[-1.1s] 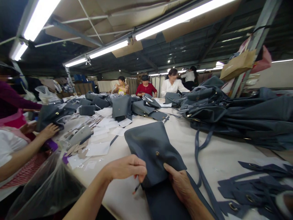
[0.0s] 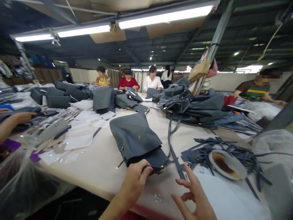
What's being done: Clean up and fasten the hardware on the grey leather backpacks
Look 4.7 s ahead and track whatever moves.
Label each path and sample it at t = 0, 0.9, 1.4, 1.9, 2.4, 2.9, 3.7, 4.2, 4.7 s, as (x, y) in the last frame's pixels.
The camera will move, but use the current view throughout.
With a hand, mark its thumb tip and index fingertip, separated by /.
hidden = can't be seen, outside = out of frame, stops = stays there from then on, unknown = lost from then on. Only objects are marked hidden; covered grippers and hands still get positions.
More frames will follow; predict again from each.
grey leather backpack with gold buckle: (136, 139) (134, 133) (133, 136) (136, 141) (136, 148) (137, 149) stops
left hand: (152, 167)/(151, 176) (138, 135)/(135, 139) (132, 140)/(131, 144) (132, 146)/(129, 150) (133, 158)/(131, 162) (130, 162)/(134, 169) (143, 159)/(140, 170) (146, 160)/(142, 168) (143, 164)/(146, 160)
right hand: (176, 191)/(183, 166) (138, 206)/(134, 196) unknown

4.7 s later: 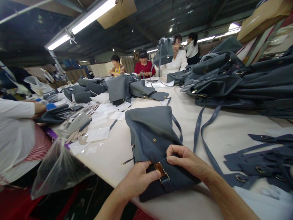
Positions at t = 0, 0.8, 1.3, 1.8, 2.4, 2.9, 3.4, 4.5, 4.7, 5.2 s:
left hand: (162, 173)/(166, 166) (151, 167)/(155, 167) (148, 186)/(156, 191) (162, 179)/(160, 181) (104, 219)/(119, 209) (160, 192)/(168, 199) (123, 167)/(124, 159) (124, 172)/(127, 175) (124, 173)/(126, 177) (121, 174)/(123, 179)
right hand: (166, 158)/(172, 161) (166, 159)/(172, 161) (167, 158)/(173, 160) (166, 158)/(172, 160) (173, 165)/(176, 166) (210, 178)/(212, 183) (126, 179)/(129, 180) (126, 163)/(131, 169) (123, 166)/(129, 171) (123, 167)/(130, 172)

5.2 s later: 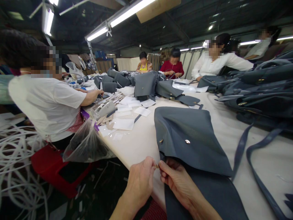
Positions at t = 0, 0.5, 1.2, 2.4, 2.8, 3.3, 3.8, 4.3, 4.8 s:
grey leather backpack with gold buckle: (190, 155) (191, 155) (193, 157) (194, 154) (194, 154) (199, 155) (198, 160) (212, 164) (185, 147)
left hand: (152, 167)/(154, 173) (152, 163)/(155, 167) (145, 178)/(148, 182) (153, 173)/(157, 175) (153, 179)/(160, 178) (181, 154)/(185, 150) (171, 111)/(174, 120) (260, 187)/(256, 197) (166, 123)/(184, 134)
right hand: (160, 161)/(163, 168) (158, 161)/(162, 168) (162, 159)/(165, 168) (164, 160)/(169, 170) (188, 190)/(180, 182) unknown

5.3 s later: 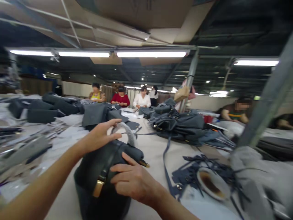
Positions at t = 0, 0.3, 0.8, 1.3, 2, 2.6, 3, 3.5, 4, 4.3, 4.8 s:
grey leather backpack with gold buckle: (108, 177) (116, 171) (115, 174) (114, 174) (108, 170) (107, 183) (109, 183) (111, 179) (109, 185) (110, 177) (112, 176)
grey leather tag strap with eyelet: hidden hidden (182, 179) (181, 176) (157, 167) (124, 154) (122, 151) (123, 155) stops
left hand: (122, 136)/(121, 127) (132, 135)/(123, 138) (124, 128)/(117, 135) (124, 130)/(116, 137) (116, 131)/(118, 133) (121, 154)/(131, 147) (124, 159)/(123, 155) (124, 166)/(126, 162) (123, 164)/(126, 160) (125, 164)/(126, 159) (120, 159)/(118, 154)
right hand: (118, 184)/(123, 194) (151, 162)/(142, 159) (181, 173)/(180, 172) (189, 165)/(178, 162) (112, 140)/(120, 138) (119, 158)/(121, 164) (122, 159)/(120, 151) (124, 162)/(121, 154) (125, 160)/(125, 154) (124, 160)/(123, 155) (124, 163)/(123, 159)

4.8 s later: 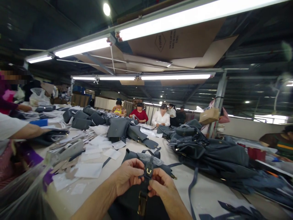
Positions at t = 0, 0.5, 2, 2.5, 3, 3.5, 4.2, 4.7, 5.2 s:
grey leather backpack with gold buckle: (140, 189) (137, 192) (140, 187) (142, 187) (138, 196) (148, 176) stops
grey leather tag strap with eyelet: (149, 171) (149, 177) (127, 203) (127, 205) (144, 196) (157, 189) (156, 196) stops
left hand: (146, 175)/(144, 168) (146, 172)/(149, 178) (148, 173)/(149, 167) (142, 175)/(142, 166) (146, 175)/(147, 181) (162, 163)/(161, 162) (165, 168)/(164, 168) (164, 167)/(163, 169) (164, 167)/(163, 170)

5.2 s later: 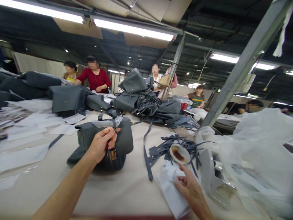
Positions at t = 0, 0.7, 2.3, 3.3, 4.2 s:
grey leather backpack with gold buckle: (103, 144) (103, 144) (96, 146) stops
white tissue paper sheet: (175, 189) (178, 197) (129, 166) (131, 176) (131, 183)
left hand: (118, 130)/(119, 132) (118, 131)/(119, 131) (137, 153)/(140, 154) (139, 149)/(141, 156) (141, 153)/(137, 158)
right hand: (176, 180)/(178, 165) (179, 185)/(179, 182) unknown

